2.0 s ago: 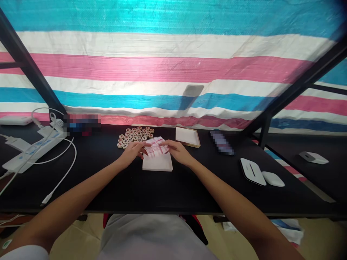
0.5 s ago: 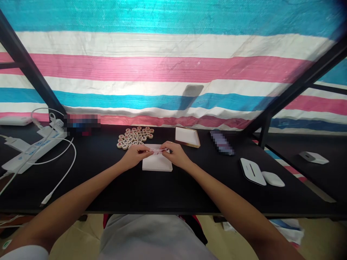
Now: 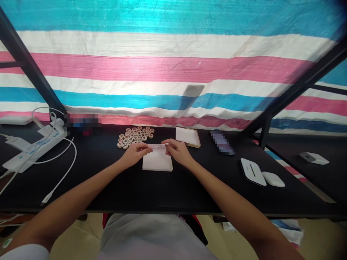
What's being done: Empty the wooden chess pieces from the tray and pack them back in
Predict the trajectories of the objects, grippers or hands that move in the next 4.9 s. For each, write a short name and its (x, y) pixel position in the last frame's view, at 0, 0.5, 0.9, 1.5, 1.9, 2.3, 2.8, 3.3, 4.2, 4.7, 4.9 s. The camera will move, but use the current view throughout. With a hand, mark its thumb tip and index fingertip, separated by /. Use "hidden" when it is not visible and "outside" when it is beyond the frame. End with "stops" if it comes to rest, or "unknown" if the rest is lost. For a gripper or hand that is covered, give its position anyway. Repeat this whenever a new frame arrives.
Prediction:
folded paper chessboard with red lines: (157, 147) (157, 143) (166, 136) (162, 139) stops
round wooden chess piece: hidden hidden hidden hidden hidden (140, 151) (140, 151) (144, 151) (150, 155) stops
left hand: (152, 150)/(153, 151) (148, 146)/(151, 146) (148, 159)/(150, 161) (151, 158)/(148, 161) (141, 152)/(138, 155) (140, 154)/(137, 151) (141, 154)/(139, 152) (144, 152)/(143, 150) (151, 156)/(149, 157) (151, 159)/(150, 152) (150, 158)/(149, 152)
right hand: (166, 146)/(160, 144) (169, 149)/(159, 145) (169, 139)/(165, 137) (168, 142)/(166, 134) (163, 150)/(160, 147) (165, 148)/(162, 144) stops

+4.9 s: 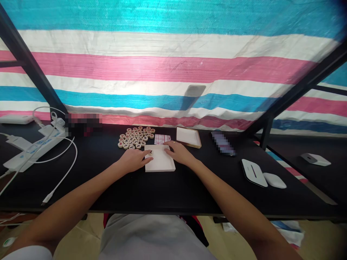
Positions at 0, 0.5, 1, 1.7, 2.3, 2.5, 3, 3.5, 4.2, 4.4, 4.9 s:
round wooden chess piece: hidden (138, 146) (137, 147) (147, 150) (151, 155) (151, 155) (151, 157) (151, 156) (151, 154) stops
left hand: (151, 158)/(150, 151) (137, 146)/(135, 148) (137, 150)/(134, 149) (148, 151)/(144, 150) (149, 157)/(147, 157) (149, 157)/(148, 157) (151, 162)/(150, 161) (151, 159)/(152, 157) (150, 154)/(150, 150) (143, 146)/(143, 144) (139, 149)/(139, 147)
right hand: (165, 149)/(162, 145) (165, 148)/(162, 146) (166, 147)/(164, 145) (166, 146)/(165, 145) (166, 146)/(165, 145) (166, 146)/(165, 145) (166, 147)/(165, 145) (166, 147)/(165, 146) (165, 147)/(164, 146) (165, 146)/(164, 145) (172, 146)/(162, 142)

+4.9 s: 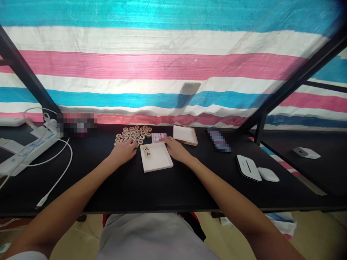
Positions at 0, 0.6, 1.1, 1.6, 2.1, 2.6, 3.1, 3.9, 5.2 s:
round wooden chess piece: (136, 146) (144, 152) (149, 158) (146, 158) hidden hidden hidden (143, 156) (143, 156)
left hand: (136, 149)/(136, 147) (144, 154)/(144, 153) (149, 162)/(149, 160) (146, 161)/(149, 159) (149, 161)/(150, 158) (148, 159)/(151, 151) (147, 158)/(148, 155) (133, 146)/(129, 148) (128, 147)/(126, 146)

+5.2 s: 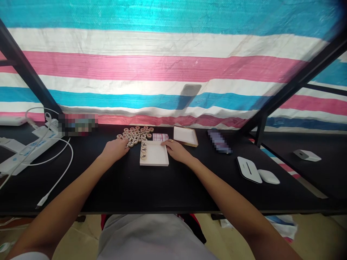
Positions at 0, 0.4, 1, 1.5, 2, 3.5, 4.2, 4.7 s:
round wooden chess piece: (144, 145) (144, 145) (144, 145) (144, 145) (144, 145) (144, 145) (148, 146) (151, 147)
round wooden chess piece: (128, 146) (135, 149) (142, 159) (148, 162) (153, 163) hidden (146, 160) (146, 160)
left hand: (128, 148)/(126, 146) (138, 151)/(135, 150) (144, 164)/(146, 163) (146, 163)/(149, 164) (152, 166)/(153, 165) (149, 163)/(141, 168) (143, 159)/(146, 146) (143, 155)/(144, 148)

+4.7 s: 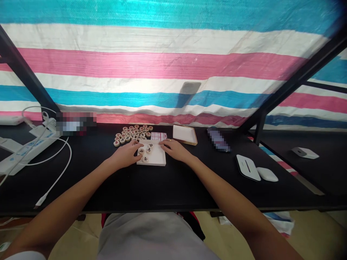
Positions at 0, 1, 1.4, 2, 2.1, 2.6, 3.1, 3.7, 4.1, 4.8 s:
left hand: (142, 154)/(143, 147) (151, 154)/(151, 148) (152, 153)/(152, 148) (153, 159)/(153, 151) (152, 158)/(152, 151) (153, 156)/(151, 149) (152, 155)/(150, 149) (148, 157)/(145, 156) (145, 158)/(148, 151) (149, 163)/(152, 164)

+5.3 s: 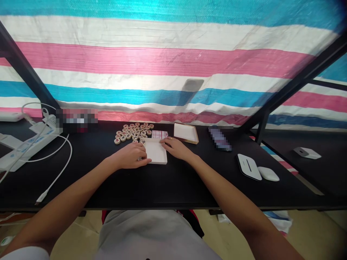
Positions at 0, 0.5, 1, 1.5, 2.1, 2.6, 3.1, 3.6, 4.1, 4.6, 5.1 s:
round wooden chess piece: (135, 142) (135, 142) (135, 142) (135, 142) (135, 145) (146, 153) (150, 155) stops
left hand: (151, 161)/(144, 163) (149, 155)/(146, 154) (125, 144)/(115, 144) (121, 142)/(115, 141) (136, 148)/(135, 146) (147, 156)/(145, 155) (151, 158)/(152, 156) (150, 156)/(150, 156) (151, 160)/(149, 161) (128, 138)/(124, 139) (121, 142)/(119, 142)

